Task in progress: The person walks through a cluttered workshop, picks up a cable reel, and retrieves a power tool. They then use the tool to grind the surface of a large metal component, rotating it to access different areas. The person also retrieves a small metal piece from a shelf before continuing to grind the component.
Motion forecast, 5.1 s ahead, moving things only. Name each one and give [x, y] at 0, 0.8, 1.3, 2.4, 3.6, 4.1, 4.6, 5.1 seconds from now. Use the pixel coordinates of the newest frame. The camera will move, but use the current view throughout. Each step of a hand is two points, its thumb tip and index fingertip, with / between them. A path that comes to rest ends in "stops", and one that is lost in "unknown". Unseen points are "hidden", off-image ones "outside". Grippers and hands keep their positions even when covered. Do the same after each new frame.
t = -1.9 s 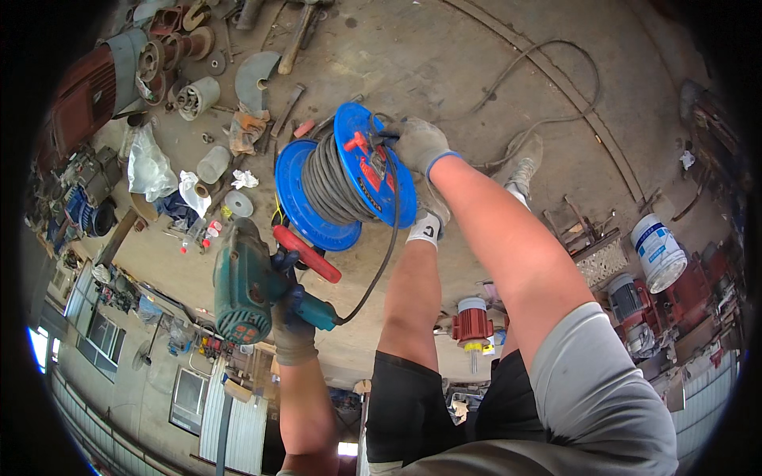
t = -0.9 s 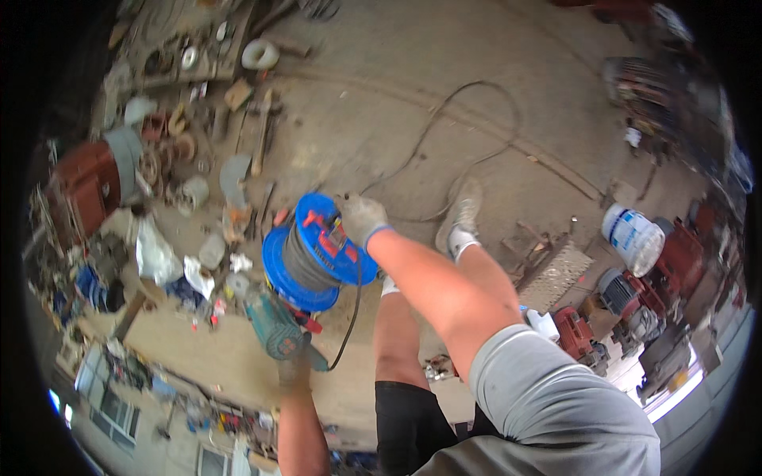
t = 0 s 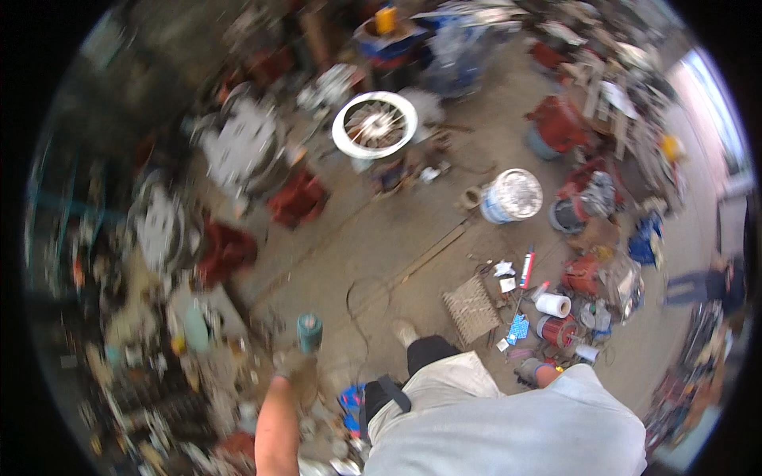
teal corded impact wrench: [308, 334] [319, 275] [307, 241] [233, 132] stops
dark steel socket: hidden hidden hidden hidden hidden hidden [207, 368] [189, 396]
left hand: [314, 359]/[312, 355] [319, 297]/[313, 304] [315, 268]/[312, 272] [238, 163]/[226, 153] [369, 379]/[370, 386] [393, 379]/[400, 381] [203, 365]/[194, 365] [186, 392]/[189, 390]
right hand: [513, 373]/[519, 378] [484, 325]/[489, 323] [491, 259]/[491, 257] [467, 205]/[466, 201] [340, 167]/[342, 169] [247, 224]/[262, 231] [198, 363]/[201, 359] [171, 361]/[169, 350]

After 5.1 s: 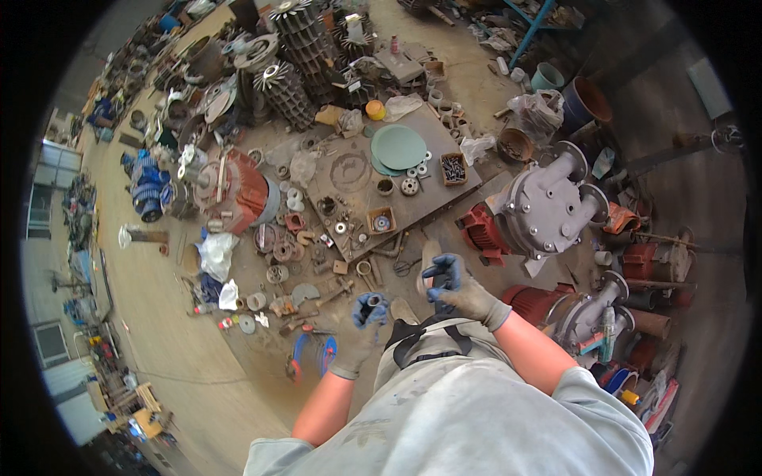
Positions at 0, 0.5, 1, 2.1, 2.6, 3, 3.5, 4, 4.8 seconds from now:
left hand: [383, 308]/[381, 296] [362, 140]/[362, 143] [374, 32]/[383, 44] outside outside outside outside outside outside
right hand: [431, 294]/[434, 260] [488, 176]/[482, 165] [514, 109]/[511, 104] [516, 8]/[520, 10] outside outside outside [496, 9]/[490, 11] [520, 3]/[521, 7]

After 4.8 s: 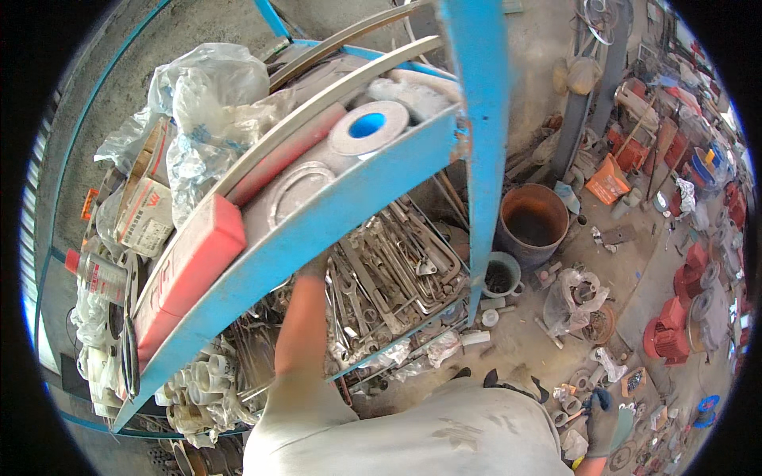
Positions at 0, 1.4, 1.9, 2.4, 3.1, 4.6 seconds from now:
dark steel socket: hidden [463, 434] [437, 443] [427, 433] [428, 417] hidden
small narrow steel socket piece: hidden [427, 449] [403, 458] [396, 448] hidden hidden
left hand: [335, 214]/[328, 208] [460, 454]/[432, 430] [436, 457]/[403, 445] [433, 456]/[393, 424] [419, 414]/[428, 400] [320, 204]/[311, 199]
right hand: [594, 398]/[593, 392] [473, 447]/[469, 414] [450, 456]/[436, 417] [439, 445]/[426, 405] [420, 433]/[391, 396] [508, 391]/[513, 384]

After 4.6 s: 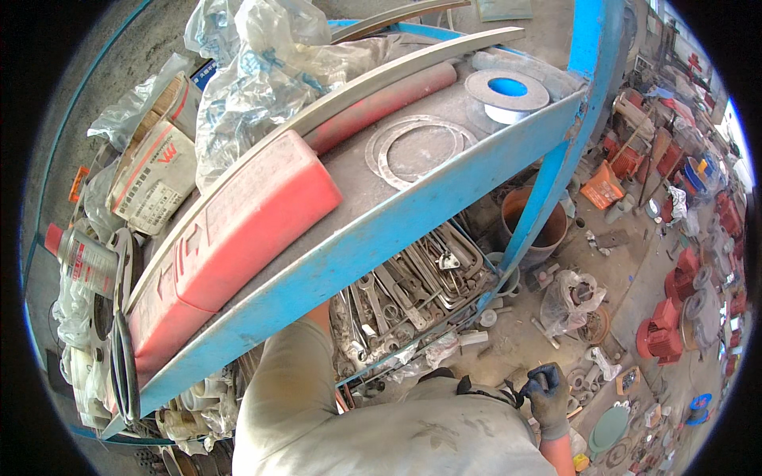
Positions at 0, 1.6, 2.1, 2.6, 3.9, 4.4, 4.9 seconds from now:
teal corded impact wrench: hidden [721, 241] [721, 241] [721, 241] [721, 241] [718, 253] [745, 244]
left hand: [328, 196]/[317, 191] [642, 404]/[658, 394] [695, 366]/[692, 366] [711, 328]/[707, 329] [741, 314]/[739, 319] [733, 289]/[729, 287] [730, 252]/[729, 251]
right hand: [529, 385]/[533, 378] [661, 394]/[651, 378] [681, 424]/[679, 420] [654, 471]/outside [735, 293]/[735, 278] [719, 277]/[718, 271] [745, 265]/[740, 261]

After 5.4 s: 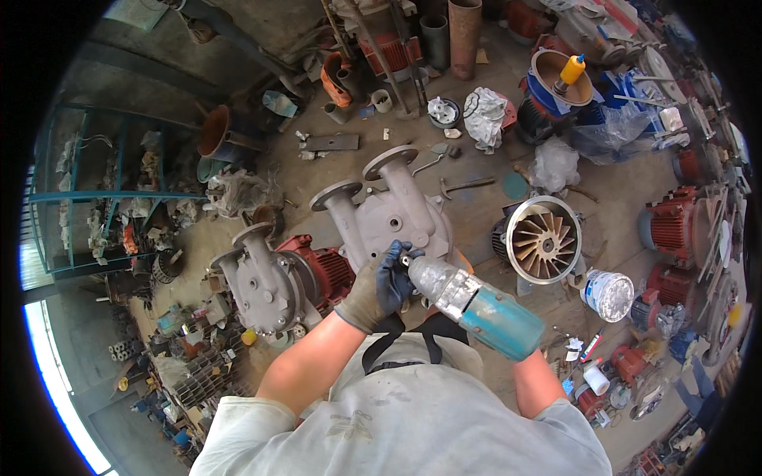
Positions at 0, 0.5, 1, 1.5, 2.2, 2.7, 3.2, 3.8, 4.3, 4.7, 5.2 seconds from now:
teal corded impact wrench: [476, 306] [464, 298] [477, 214] [462, 203] [468, 209] [369, 245] [367, 260] [384, 254] [363, 260] [369, 281] [473, 224]
dark steel socket: [405, 259] hidden hidden hidden [444, 204] [359, 246] hidden hidden hidden [366, 242] hidden
left hand: [390, 243]/[408, 246] [436, 228]/[450, 232] [454, 191]/[464, 189] [446, 193]/[455, 189] [450, 201]/[456, 194] [360, 241]/[369, 234] [346, 251]/[354, 245] [368, 246]/[372, 237] [349, 245]/[358, 240] [370, 244]/[378, 246] [462, 193]/[468, 195]
right hand: [478, 307]/[467, 289] [498, 287]/[478, 287] [496, 257]/[488, 240] [482, 233]/[467, 215] [489, 225]/[486, 210] [406, 271]/[411, 266] [383, 249]/[390, 253] [390, 247]/[383, 233] [383, 255]/[376, 239] [404, 279]/[399, 252] [489, 262]/[480, 232]

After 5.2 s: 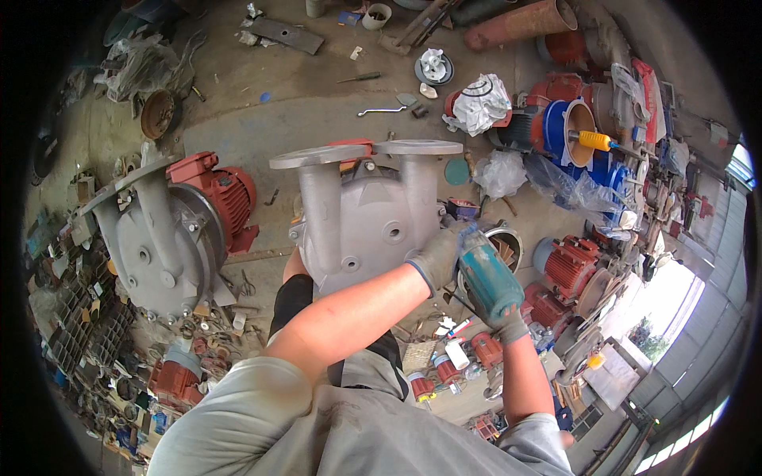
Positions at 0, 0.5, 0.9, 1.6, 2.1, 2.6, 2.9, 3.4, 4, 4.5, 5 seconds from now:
teal corded impact wrench: [487, 275] [487, 256] [488, 243] [459, 332] [447, 314] [452, 305] [419, 337] [388, 335] [367, 321] [424, 304] [440, 230]
left hand: [473, 220]/[482, 229] [451, 215]/[467, 216] [451, 206]/[473, 206] [436, 291]/[446, 298] [422, 278]/[434, 280] [427, 272]/[437, 276] [384, 304]/[397, 308] [357, 292]/[367, 294] [349, 276]/[367, 285] [398, 237]/[404, 251] [400, 175]/[396, 178]
right hand: [467, 297]/[470, 264] [481, 276]/[476, 256] [482, 266]/[474, 244] [454, 348]/[447, 328] [458, 327]/[457, 295] [461, 303]/[452, 288] [423, 336]/[411, 315] [404, 339]/[396, 311] [377, 334]/[379, 311] [406, 322]/[402, 287] [406, 263]/[407, 242]

